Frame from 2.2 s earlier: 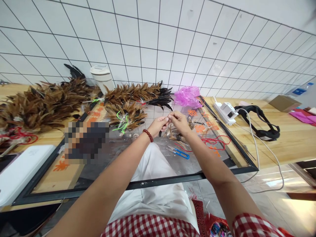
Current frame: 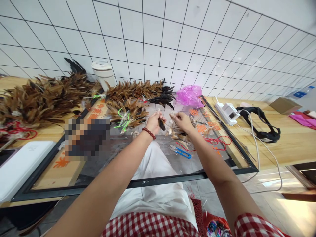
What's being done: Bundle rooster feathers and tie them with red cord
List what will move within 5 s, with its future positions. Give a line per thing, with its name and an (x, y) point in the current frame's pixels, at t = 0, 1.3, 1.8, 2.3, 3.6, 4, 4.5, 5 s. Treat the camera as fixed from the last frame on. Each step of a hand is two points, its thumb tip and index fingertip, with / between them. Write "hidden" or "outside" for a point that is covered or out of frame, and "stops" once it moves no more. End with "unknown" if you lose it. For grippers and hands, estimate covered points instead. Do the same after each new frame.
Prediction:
left hand: (161, 109)/(160, 114) (163, 114)/(165, 117) (163, 115)/(166, 118) (167, 115)/(168, 119) (166, 116)/(168, 119) (166, 115)/(167, 119) (171, 115)/(169, 121) (174, 116)/(171, 121)
right hand: (174, 117)/(174, 119) (170, 115)/(171, 114) (170, 117)/(168, 116) (173, 114)/(172, 110) (172, 113)/(171, 115) stops

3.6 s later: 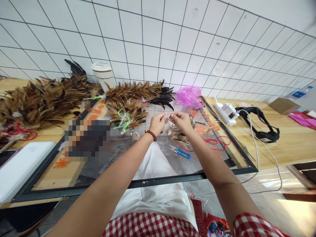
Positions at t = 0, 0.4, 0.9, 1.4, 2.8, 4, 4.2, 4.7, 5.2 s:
small bunch of brown and dark feathers: (165, 120) (164, 125) (165, 127) (164, 128) (165, 127) (163, 124) (162, 123) (164, 125) (162, 127)
left hand: (166, 116)/(167, 120) (166, 115)/(167, 119) (170, 116)/(169, 121) (173, 117)/(170, 121) (170, 115)/(169, 121) (165, 112)/(164, 116) (163, 111)/(161, 115) (168, 114)/(166, 118) (167, 113)/(166, 118)

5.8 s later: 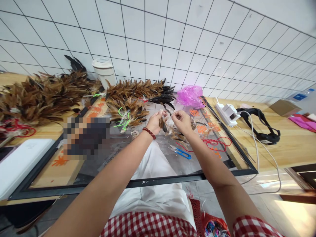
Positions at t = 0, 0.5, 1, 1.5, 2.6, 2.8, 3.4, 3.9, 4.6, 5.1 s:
left hand: (164, 110)/(163, 115) (163, 109)/(162, 113) (169, 112)/(168, 116) (172, 115)/(171, 120) (169, 115)/(169, 119) (173, 117)/(171, 121) (169, 114)/(169, 117) (165, 112)/(165, 115) (171, 114)/(170, 116) (163, 108)/(163, 111)
right hand: (173, 116)/(173, 118) (175, 116)/(174, 118) (171, 114)/(172, 116) (172, 113)/(172, 114) (176, 114)/(175, 112) (171, 116)/(170, 115) (180, 118)/(182, 119) (179, 119)/(182, 118) (167, 118)/(170, 121) (176, 113)/(177, 114)

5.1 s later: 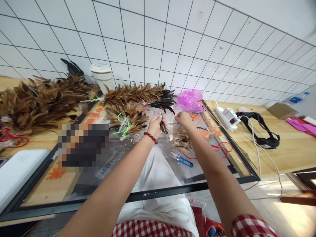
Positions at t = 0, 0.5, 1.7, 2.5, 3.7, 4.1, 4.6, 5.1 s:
small bunch of brown and dark feathers: (163, 126) (166, 119) (170, 118) (166, 121) (170, 122) (169, 119) (163, 117) (159, 117)
left hand: (163, 114)/(163, 117) (168, 110)/(167, 111) (175, 114)/(173, 119) (171, 110)/(169, 115) (176, 113)/(174, 119) (172, 113)/(172, 118) (166, 111)/(167, 115) (160, 108)/(161, 112)
right hand: (177, 117)/(177, 118) (168, 111)/(169, 115) (170, 109)/(171, 114) (199, 151)/(194, 150) (207, 130)/(204, 127) (181, 117)/(182, 122) (185, 111)/(184, 113) (171, 122)/(169, 123)

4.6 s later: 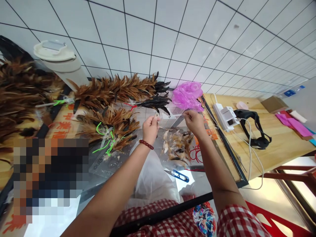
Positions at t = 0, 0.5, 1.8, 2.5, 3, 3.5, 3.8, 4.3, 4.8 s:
small bunch of brown and dark feathers: (157, 125) (153, 125) (158, 124) (164, 125) (158, 123) (156, 125) (158, 125) (162, 128) (162, 127)
small fluffy tan feather: hidden hidden hidden hidden hidden (163, 134) (167, 126) (168, 122) hidden
left hand: (161, 117)/(162, 122) (153, 114)/(155, 118) (159, 116)/(160, 120) (165, 122)/(166, 126) (160, 117)/(161, 121) (157, 116)/(158, 120) (158, 116)/(160, 119) (167, 121)/(168, 124) (166, 119)/(166, 123)
right hand: (183, 117)/(181, 117) (166, 128)/(164, 129) (170, 131)/(168, 133) (170, 122)/(167, 117) (169, 133)/(167, 136) (166, 136)/(164, 137) (168, 127)/(166, 118) (167, 120)/(168, 119) (177, 112)/(176, 113)

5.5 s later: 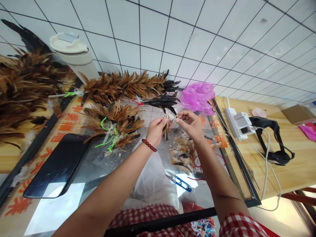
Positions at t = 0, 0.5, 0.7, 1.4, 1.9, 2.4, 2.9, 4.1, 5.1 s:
small bunch of brown and dark feathers: (166, 128) (172, 127) (173, 127) (169, 128) (167, 131) (167, 134) (163, 131) (172, 127) (174, 131)
left hand: (170, 118)/(169, 121) (175, 124)/(175, 129) (175, 126)/(176, 132) (172, 122)/(173, 126) (173, 120)/(171, 127) (177, 125)/(175, 130) (168, 117)/(167, 123) (174, 124)/(173, 131) (175, 131)/(174, 137)
right hand: (174, 121)/(176, 117) (177, 119)/(177, 117) (178, 120)/(177, 118) (180, 119)/(180, 121) (171, 120)/(171, 121) (175, 123)/(173, 122) (190, 119)/(187, 119) (174, 122)/(172, 120) (179, 124)/(176, 126)

